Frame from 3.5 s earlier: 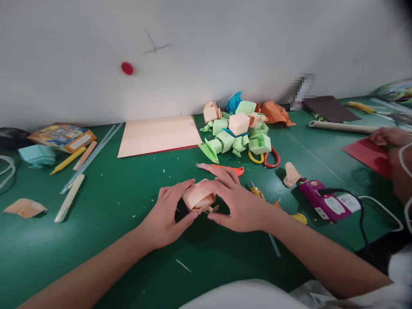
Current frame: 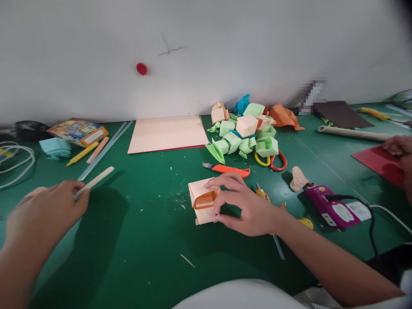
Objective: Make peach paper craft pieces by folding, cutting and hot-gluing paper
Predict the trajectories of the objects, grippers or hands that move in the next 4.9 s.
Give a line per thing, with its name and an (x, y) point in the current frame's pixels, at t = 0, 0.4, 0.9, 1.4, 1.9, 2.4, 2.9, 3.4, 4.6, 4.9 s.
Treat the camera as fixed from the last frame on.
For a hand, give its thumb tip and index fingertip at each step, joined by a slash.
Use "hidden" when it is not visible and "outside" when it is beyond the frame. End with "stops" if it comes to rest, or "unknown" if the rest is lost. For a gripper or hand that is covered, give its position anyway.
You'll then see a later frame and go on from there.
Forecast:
peach folded paper figure: (204, 201) (205, 201) (205, 202) (205, 202) (206, 201) (205, 202) (208, 207) (211, 210) (210, 198) (211, 202)
white pen: (92, 184) (114, 177) (127, 177) (122, 181) (134, 186) (135, 188) (180, 193) (210, 196) (234, 200) (232, 202)
left hand: (94, 193)/(83, 190) (108, 185)/(104, 184) (117, 186)/(122, 177) (115, 189)/(116, 185) (121, 193)/(126, 186) (126, 193)/(129, 189) (165, 199)/(170, 194) (203, 199)/(197, 196) (198, 202)/(196, 185) (202, 204)/(200, 189)
right hand: (220, 213)/(221, 217) (220, 213)/(220, 214) (220, 212)/(220, 213) (219, 212)/(221, 215) (220, 211)/(221, 214) (219, 213)/(217, 210) (217, 222)/(206, 196) (217, 221)/(210, 198) (223, 202)/(224, 202) (220, 203)/(220, 203)

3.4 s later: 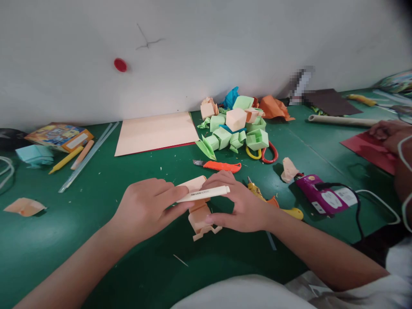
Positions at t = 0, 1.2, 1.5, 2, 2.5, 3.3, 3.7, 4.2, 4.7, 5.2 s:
peach folded paper figure: (198, 210) (199, 197) (201, 201) (201, 199) (201, 198) (199, 197) (194, 207) stops
white pen: (200, 195) (221, 197) (219, 199) (224, 195) (227, 193) (227, 199) (219, 214) (221, 234) (223, 240) (156, 170)
left hand: (190, 200)/(184, 196) (188, 202)/(186, 185) (192, 204)/(190, 188) (190, 204)/(190, 190) (191, 203)/(190, 189) (178, 197)/(168, 169) (187, 218)/(186, 195) (191, 238)/(196, 216) (185, 243)/(193, 232) (144, 179)/(146, 164)
right hand: (203, 221)/(196, 199) (210, 202)/(210, 201) (207, 202)/(207, 203) (210, 197)/(211, 199) (213, 196)/(215, 197) (215, 205)/(215, 201) (212, 227)/(212, 217) (200, 245)/(206, 246) (191, 254)/(194, 248) (208, 215)/(203, 210)

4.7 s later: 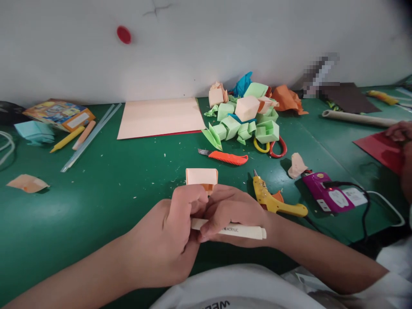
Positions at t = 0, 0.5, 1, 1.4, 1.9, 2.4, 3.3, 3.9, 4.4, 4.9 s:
peach folded paper figure: (202, 179) (202, 179) (202, 179) (202, 179) (200, 194) (194, 189) (191, 186) (188, 186) (189, 185) (186, 183)
white pen: (229, 229) (161, 154) (126, 148) stops
left hand: (189, 230)/(200, 220) (148, 163)/(150, 148) (124, 150)/(114, 139) (179, 209)/(193, 203) (192, 220)/(204, 205) (193, 214)/(196, 196) (193, 209)/(193, 195) (195, 206)/(195, 192) (195, 207)/(195, 192) (191, 203)/(190, 185)
right hand: (195, 240)/(199, 235) (215, 204)/(210, 198) (214, 217)/(216, 225) (218, 220)/(225, 225) (218, 219)/(224, 222) (209, 207)/(212, 211) (205, 200)/(201, 203) (205, 198)/(205, 205) (204, 195)/(205, 201) (209, 201)/(208, 205)

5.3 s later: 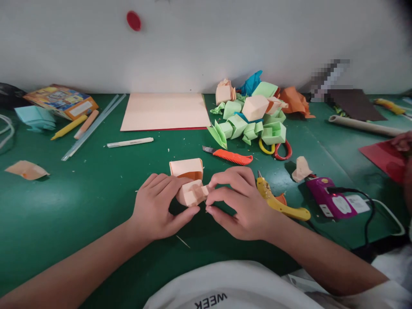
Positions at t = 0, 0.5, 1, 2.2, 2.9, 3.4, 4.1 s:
left hand: (196, 205)/(191, 185) (201, 207)/(193, 187) (202, 206)/(190, 187) (202, 206)/(191, 189) (198, 200)/(191, 183) (197, 204)/(193, 182) (189, 198)/(194, 187)
right hand: (213, 203)/(212, 206) (210, 198)/(207, 199) (210, 195)/(208, 200) (206, 198)/(205, 199) (224, 187)/(219, 192) (240, 176)/(237, 175) (236, 178)/(236, 181)

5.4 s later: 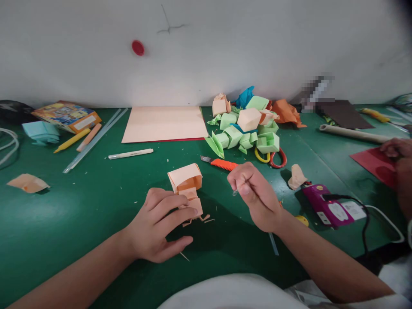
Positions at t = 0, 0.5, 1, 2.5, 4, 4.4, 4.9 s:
left hand: (185, 230)/(196, 215) (184, 226)/(193, 213) (178, 205)/(184, 194) (186, 216)/(197, 206) (194, 213)/(192, 193) stops
right hand: (242, 185)/(240, 193) (247, 174)/(244, 179) (239, 177)/(234, 168) (227, 186)/(226, 187) (207, 203)/(202, 210) (205, 206)/(198, 200) (206, 205)/(204, 209)

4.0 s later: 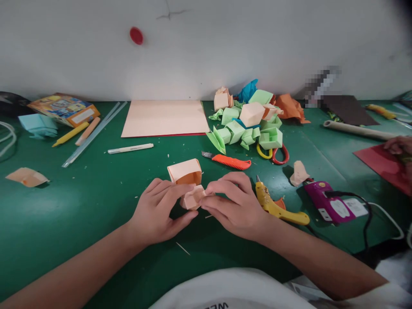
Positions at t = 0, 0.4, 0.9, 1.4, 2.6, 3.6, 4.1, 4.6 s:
peach folded paper figure: (189, 183) (188, 182) (188, 183) (188, 182) (190, 183) (195, 176) (203, 160) (253, 103)
left hand: (195, 208)/(192, 189) (194, 207)/(191, 191) (195, 208)/(192, 191) (195, 207)/(189, 189) (191, 212)/(189, 187) (192, 192)/(195, 171) (197, 164)/(204, 149) (238, 105)/(254, 94)
right hand: (208, 199)/(203, 205) (206, 201)/(199, 195) (208, 201)/(205, 204) (208, 201)/(204, 199) (222, 185)/(224, 188) (268, 164)/(266, 166) (266, 161)/(262, 164) (274, 162)/(270, 165)

